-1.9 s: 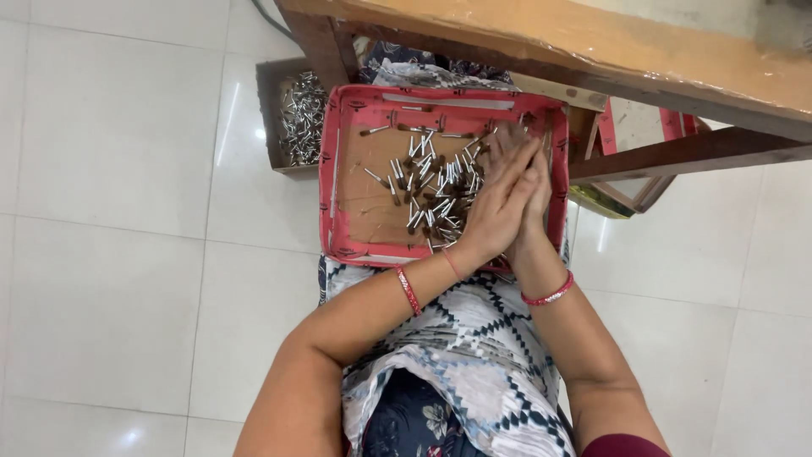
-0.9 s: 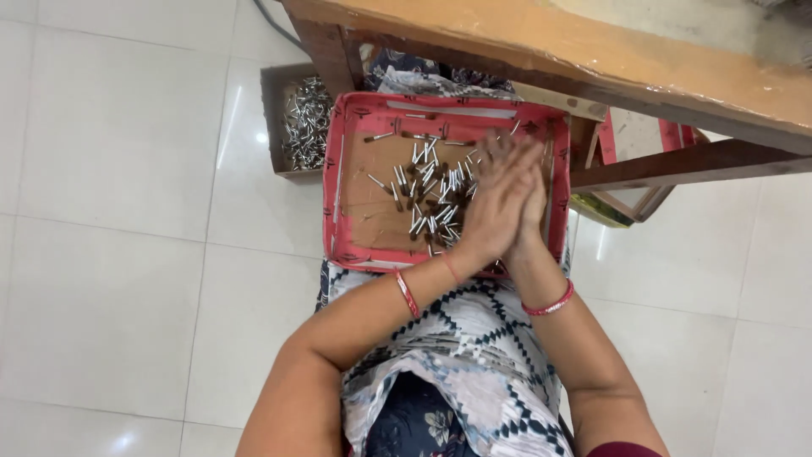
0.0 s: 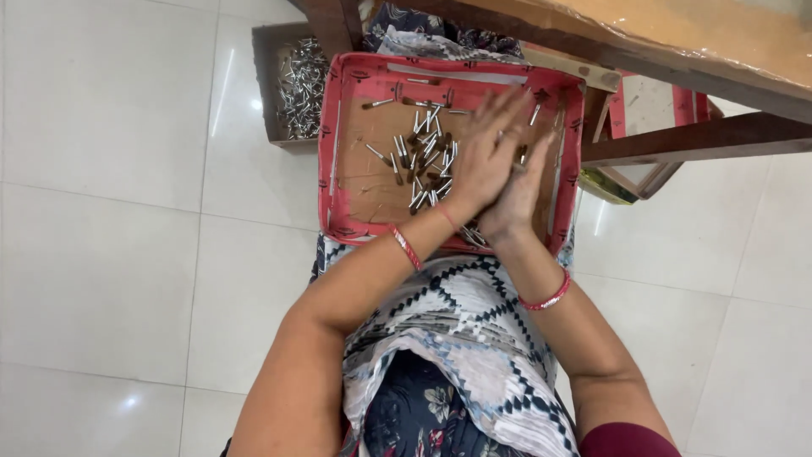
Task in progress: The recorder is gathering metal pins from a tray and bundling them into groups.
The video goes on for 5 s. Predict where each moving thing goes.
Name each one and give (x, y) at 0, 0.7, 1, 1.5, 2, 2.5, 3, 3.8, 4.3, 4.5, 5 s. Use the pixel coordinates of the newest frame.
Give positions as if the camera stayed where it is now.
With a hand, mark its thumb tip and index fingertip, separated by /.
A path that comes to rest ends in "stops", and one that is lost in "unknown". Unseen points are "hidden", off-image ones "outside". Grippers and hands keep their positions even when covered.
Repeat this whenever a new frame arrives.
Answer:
bunch of metal pins with brown bristle tips: hidden hidden hidden hidden hidden hidden hidden (464, 183) (459, 209) (462, 207) (459, 202)
left hand: (525, 140)/(536, 110) (517, 153)/(526, 122) (515, 145)/(527, 114) (508, 149)/(519, 115) (496, 150)/(501, 121) (498, 151)/(508, 123) (494, 145)/(501, 115) (457, 131)/(480, 96) (446, 187)/(483, 131) (452, 192)/(489, 135) (478, 155)/(492, 117)
right hand: (561, 137)/(514, 110) (537, 149)/(501, 122) (547, 140)/(507, 106) (530, 146)/(503, 119) (530, 139)/(484, 121) (526, 144)/(486, 117) (525, 141)/(480, 118) (518, 161)/(458, 138) (537, 210)/(465, 157) (531, 212)/(467, 158) (505, 155)/(472, 132)

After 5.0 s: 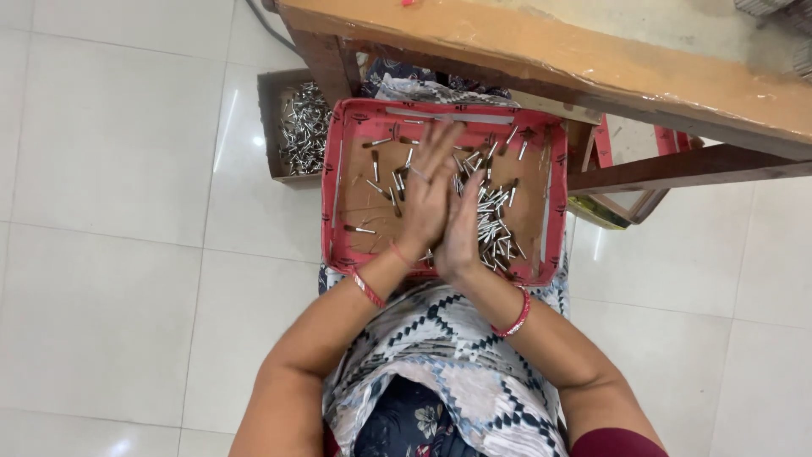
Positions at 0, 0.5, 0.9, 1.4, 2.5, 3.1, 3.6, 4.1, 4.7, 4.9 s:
bunch of metal pins with brown bristle tips: (443, 221) (441, 216) (439, 213) (437, 223) (462, 214) (439, 216) stops
left hand: (461, 177)/(473, 141) (463, 176)/(479, 143) (431, 193)/(453, 131) (412, 202)/(440, 136) (423, 194)/(423, 169) (419, 208)/(420, 163) (418, 218)/(413, 175) (422, 222)/(421, 196) (388, 208)/(395, 192) (392, 210)/(398, 193)
right hand: (489, 176)/(459, 155) (498, 173)/(465, 150) (491, 216)/(442, 180) (461, 217)/(435, 180) (442, 200)/(438, 191) (436, 218)/(429, 195) (433, 221)/(427, 203) (434, 225)/(424, 204) (422, 217)/(423, 171) (422, 218)/(419, 177)

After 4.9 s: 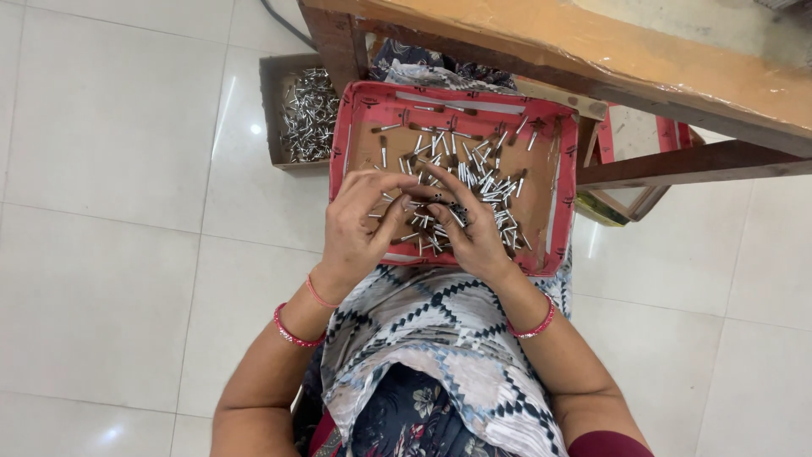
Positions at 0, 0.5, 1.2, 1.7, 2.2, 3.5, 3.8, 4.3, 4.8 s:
bunch of metal pins with brown bristle tips: hidden hidden outside outside outside hidden outside (545, 115) (453, 157)
left hand: (403, 198)/(409, 181) (390, 198)/(397, 183) (427, 170)/(435, 153) (435, 174)/(444, 160) (454, 137)/(465, 121) outside (492, 34)/(491, 22) (536, 155)/(582, 72) (429, 121)/(450, 100)
right hand: (431, 207)/(430, 166) (521, 184)/(493, 186) outside outside outside outside outside (515, 114)/(508, 91) (489, 131)/(449, 128)

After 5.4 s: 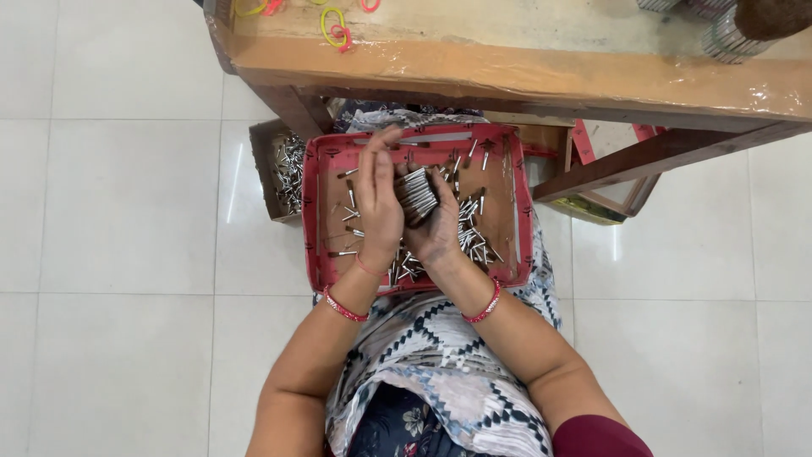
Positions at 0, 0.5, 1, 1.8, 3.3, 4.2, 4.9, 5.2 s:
bunch of metal pins with brown bristle tips: (415, 196) hidden hidden hidden hidden (450, 185) stops
left hand: (385, 154)/(402, 136) (441, 164)/(437, 133) (443, 160)/(440, 131) (448, 161)/(446, 131) (442, 157)/(438, 128) (445, 137)/(457, 127) (394, 155)/(413, 141) (440, 234)/(437, 219)
right hand: (436, 171)/(411, 167) (451, 160)/(431, 144) (455, 157)/(433, 140) (455, 159)/(431, 140) (452, 156)/(427, 138) (464, 170)/(440, 155) (471, 165)/(452, 142) (475, 164)/(460, 141)

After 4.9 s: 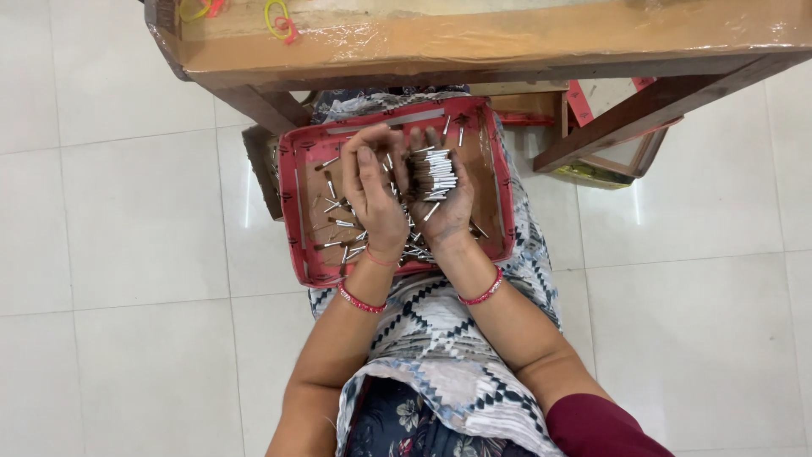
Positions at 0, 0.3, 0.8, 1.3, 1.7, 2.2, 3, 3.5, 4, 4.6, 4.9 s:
bunch of metal pins with brown bristle tips: (434, 173) (436, 171) (428, 177) (410, 185) (412, 185) (410, 179) (399, 188) hidden hidden hidden hidden
left hand: (365, 154)/(384, 136) (426, 228)/(421, 214) (403, 187)/(402, 172) (361, 166)/(372, 130) (375, 167)/(377, 136) (404, 205)/(399, 193) (348, 174)/(354, 144) (411, 165)/(403, 132) (407, 141)/(405, 110) (410, 149)/(404, 119) (412, 159)/(404, 129)
right hand: (456, 151)/(432, 130) (459, 149)/(440, 128) (453, 152)/(418, 139) (432, 158)/(407, 145) (430, 158)/(409, 151) (436, 154)/(404, 154) (433, 159)/(391, 159) (424, 161)/(392, 149) (430, 149)/(408, 132) (425, 140)/(402, 126) (417, 142)/(397, 130)

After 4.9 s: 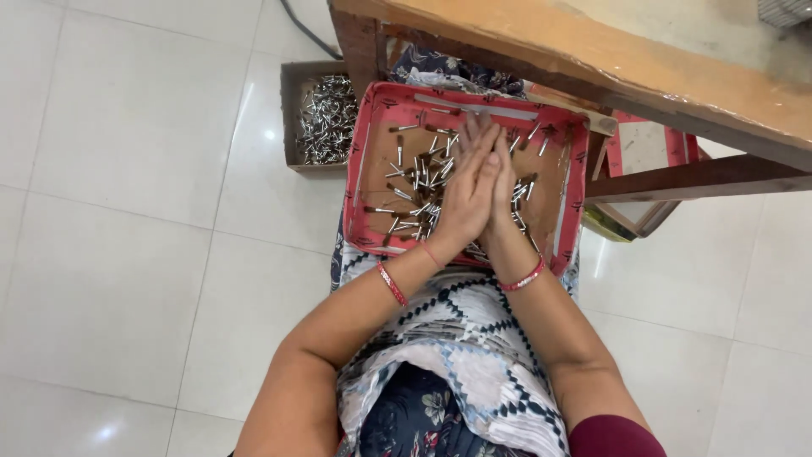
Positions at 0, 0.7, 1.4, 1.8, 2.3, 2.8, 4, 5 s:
bunch of metal pins with brown bristle tips: hidden hidden hidden hidden hidden hidden (528, 176) (509, 175)
left hand: (488, 152)/(489, 120) (495, 135)/(497, 103) (492, 115)/(493, 82) (510, 135)/(515, 103) (515, 149)/(521, 118) (529, 148)/(539, 118) (514, 201)/(520, 185) (498, 200)/(490, 185)
right hand: (493, 137)/(471, 118) (503, 133)/(475, 112) (509, 128)/(484, 109) (503, 124)/(471, 112) (518, 132)/(494, 108) (517, 144)/(498, 117) (545, 159)/(532, 137) (537, 162)/(510, 151)

